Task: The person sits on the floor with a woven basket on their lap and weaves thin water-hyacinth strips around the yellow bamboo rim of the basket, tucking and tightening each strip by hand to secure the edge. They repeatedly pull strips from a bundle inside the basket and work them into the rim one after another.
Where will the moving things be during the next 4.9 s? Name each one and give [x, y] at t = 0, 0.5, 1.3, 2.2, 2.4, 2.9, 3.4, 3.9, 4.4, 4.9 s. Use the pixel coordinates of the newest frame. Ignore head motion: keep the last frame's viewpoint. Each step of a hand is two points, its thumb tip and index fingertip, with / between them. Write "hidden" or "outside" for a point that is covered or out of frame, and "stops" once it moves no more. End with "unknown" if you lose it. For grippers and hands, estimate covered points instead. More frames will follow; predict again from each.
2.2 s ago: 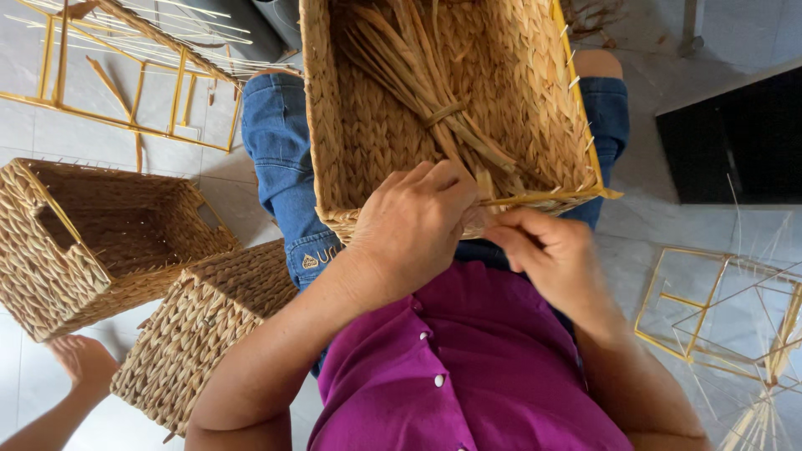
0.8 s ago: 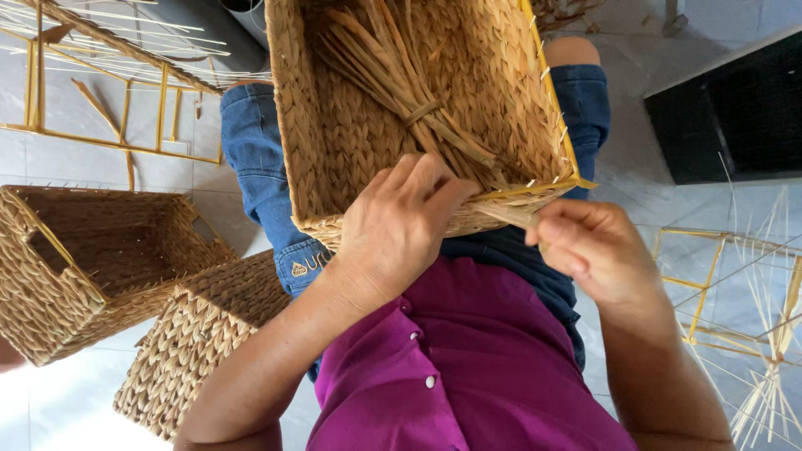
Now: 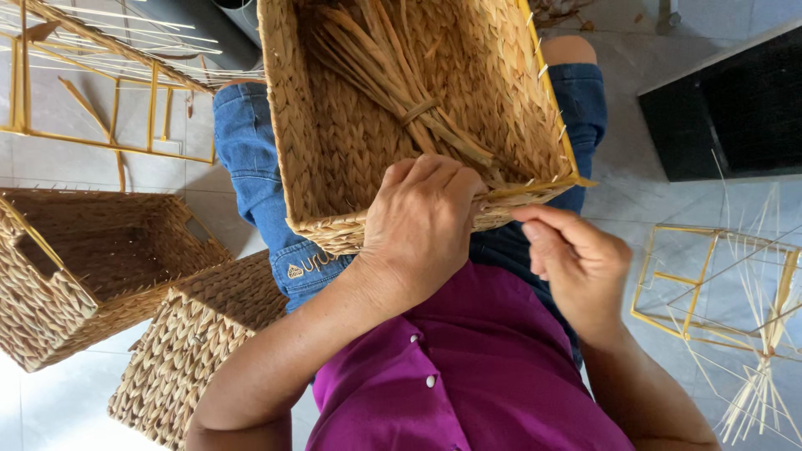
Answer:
woven basket with yellow rim: [416, 110] [414, 112] [410, 112] [408, 111] [410, 108] [408, 111] [408, 110] [400, 110] stops
short water-hyacinth strip: [499, 212] [487, 217] [508, 195] [487, 211] [478, 211] [487, 217] [489, 216] [492, 152] [481, 175] [480, 186]
left hand: [473, 204]/[473, 192] [472, 208]/[483, 185] [469, 206]/[474, 189] [480, 202]/[482, 174] [478, 202]/[485, 169] [469, 202]/[473, 186] [469, 201]/[481, 181] [477, 187]/[469, 177] [481, 204]/[467, 179] [478, 206]/[463, 179]
right hand: [528, 225]/[522, 210] [479, 237]/[498, 215] [540, 191]/[550, 185] [505, 224]/[506, 208] [478, 231]/[490, 206] [502, 230]/[496, 234] [513, 224]/[505, 228] [516, 167]/[500, 151] [497, 165]/[489, 150] [500, 180]/[498, 170]

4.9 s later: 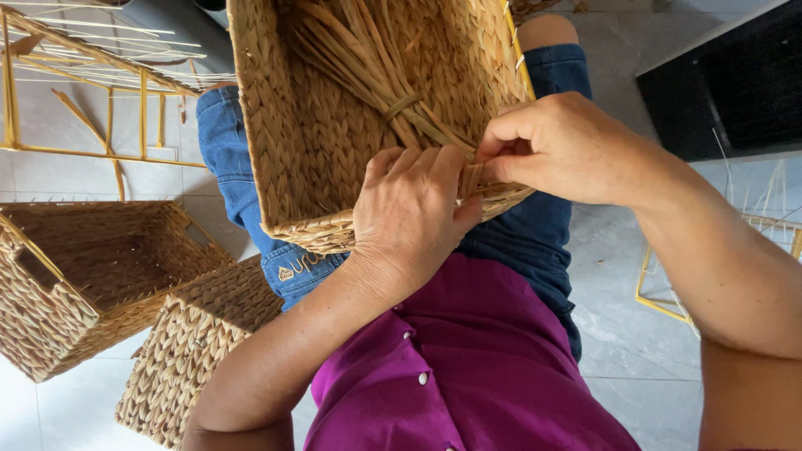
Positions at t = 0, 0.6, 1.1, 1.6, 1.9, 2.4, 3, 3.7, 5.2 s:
woven basket with yellow rim: [385, 113] [383, 114] [386, 107] [387, 106] [386, 109] [385, 108] [393, 103] [405, 94] [404, 103]
short water-hyacinth strip: [471, 179] [471, 188] [470, 181] [472, 175] [477, 178] [485, 201] hidden hidden hidden
left hand: [470, 200]/[453, 174] [471, 204]/[460, 171] [458, 177]/[455, 150] [458, 165]/[451, 137] [466, 172]/[454, 144] [456, 202]/[458, 187] [492, 210]/[480, 205] [509, 235]/[512, 229] [506, 247]/[517, 227]
right hand: [491, 172]/[490, 162] [494, 178]/[498, 181] [505, 200]/[506, 172] [486, 189]/[494, 184] [494, 197]/[510, 186] [496, 210]/[511, 203] [501, 167]/[501, 156] [414, 108]/[437, 103] outside

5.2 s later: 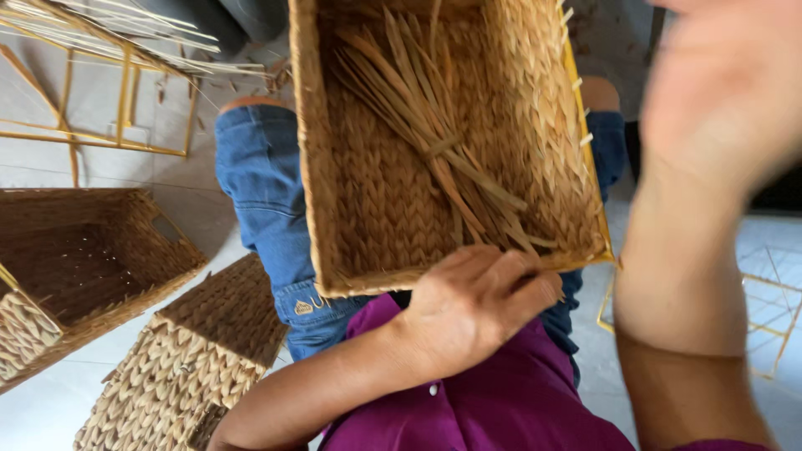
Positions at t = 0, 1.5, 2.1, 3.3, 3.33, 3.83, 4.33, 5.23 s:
woven basket with yellow rim: [445, 140] [427, 152] [432, 155] [420, 139] [418, 138] [422, 130] [420, 145] [422, 150]
long water-hyacinth strip: hidden [633, 266] [516, 245] [564, 111] [576, 92] [563, 78] [572, 105] [503, 141]
left hand: [534, 297]/[551, 281] [496, 248]/[492, 242] [504, 255]/[501, 243] [507, 235]/[497, 228] [507, 233]/[496, 227] [503, 226]/[490, 221] [503, 229]/[493, 224] [504, 237]/[492, 226]
right hand: outside [591, 244]/[594, 234] [512, 249]/[527, 246] [551, 94]/[541, 96] [573, 78]/[558, 84] outside/[591, 3] unknown

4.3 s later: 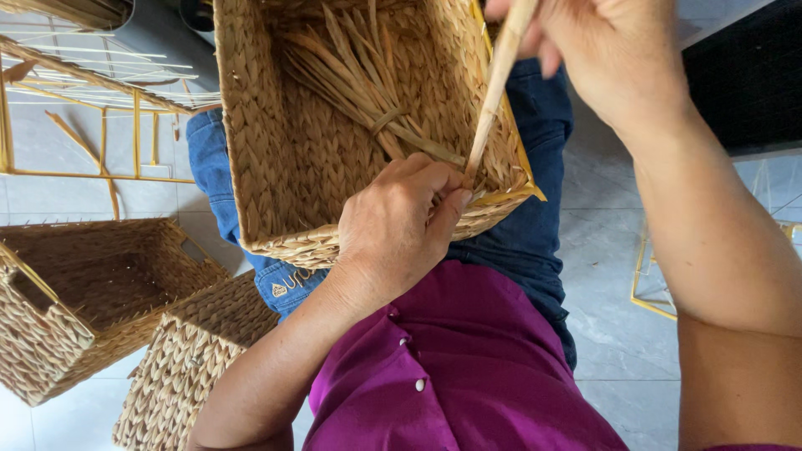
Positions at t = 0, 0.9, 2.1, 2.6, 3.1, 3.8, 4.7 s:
long water-hyacinth strip: [504, 60] [451, 110] [513, 299] [609, 322] [608, 138] [525, 90] [481, 112]
left hand: [462, 195]/[454, 192] [463, 202]/[449, 192] [463, 189]/[449, 185] [462, 193]/[453, 180] [463, 206]/[465, 198] [478, 194]/[471, 194] [475, 213]/[461, 189]

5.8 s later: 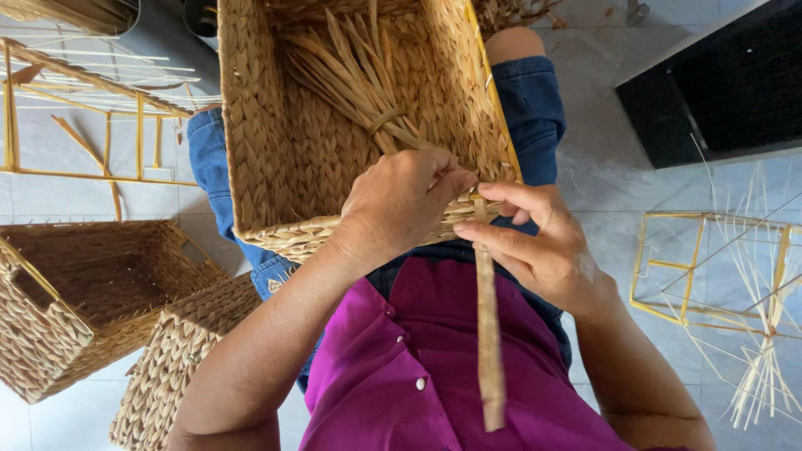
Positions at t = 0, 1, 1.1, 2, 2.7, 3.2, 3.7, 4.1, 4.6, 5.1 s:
long water-hyacinth strip: [489, 319] [621, 116] [530, 54] [486, 115] [473, 146] [538, 272] [616, 243] [590, 328] [503, 74] [503, 125]
left hand: [468, 178]/[452, 184] [475, 211]/[471, 193] [482, 207]/[469, 194] [470, 208]/[459, 191] [471, 194]/[454, 189] [472, 185]/[457, 186] [479, 186]/[459, 181] [471, 209]/[468, 196] [477, 209]/[463, 194] [481, 208]/[465, 190]
right hand: [484, 241]/[472, 228] [540, 139]/[535, 125] [533, 77]/[538, 32] [486, 95]/[473, 107] [510, 152]/[501, 122] [570, 296]/[570, 295] [575, 237]/[553, 231] [542, 303]/[540, 284] [534, 18]/[511, 17] [502, 104]/[480, 101]

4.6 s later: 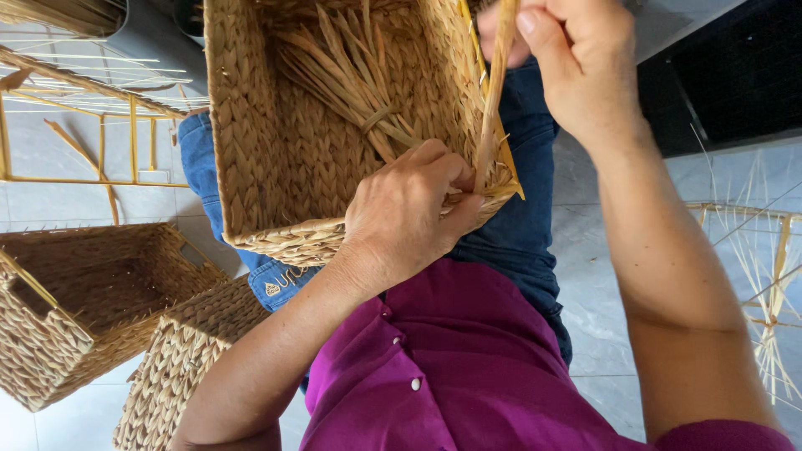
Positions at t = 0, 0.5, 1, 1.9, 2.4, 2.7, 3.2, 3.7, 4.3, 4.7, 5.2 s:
long water-hyacinth strip: [499, 69] [500, 121] [476, 131] [458, 137] [480, 151] [468, 145] [522, 297] [628, 252] [524, 101] [489, 132] [497, 137]
left hand: [475, 206]/[460, 192] [479, 205]/[462, 188] [470, 203]/[452, 177] [464, 199]/[456, 190] [467, 195]/[456, 190] [472, 186]/[452, 186] [475, 184]/[454, 185] [497, 214]/[484, 189] [485, 187]/[476, 183] [477, 194]/[467, 186] [484, 203]/[467, 190]
right hand: [529, 11]/[505, 10] [498, 99]/[476, 96] [483, 117]/[457, 114] [470, 153]/[461, 137] [508, 158]/[500, 118] [488, 225]/[497, 212] [502, 252]/[496, 236] [574, 221]/[566, 221] [533, 73]/[513, 66] [494, 120]/[477, 113] [497, 125]/[476, 127]

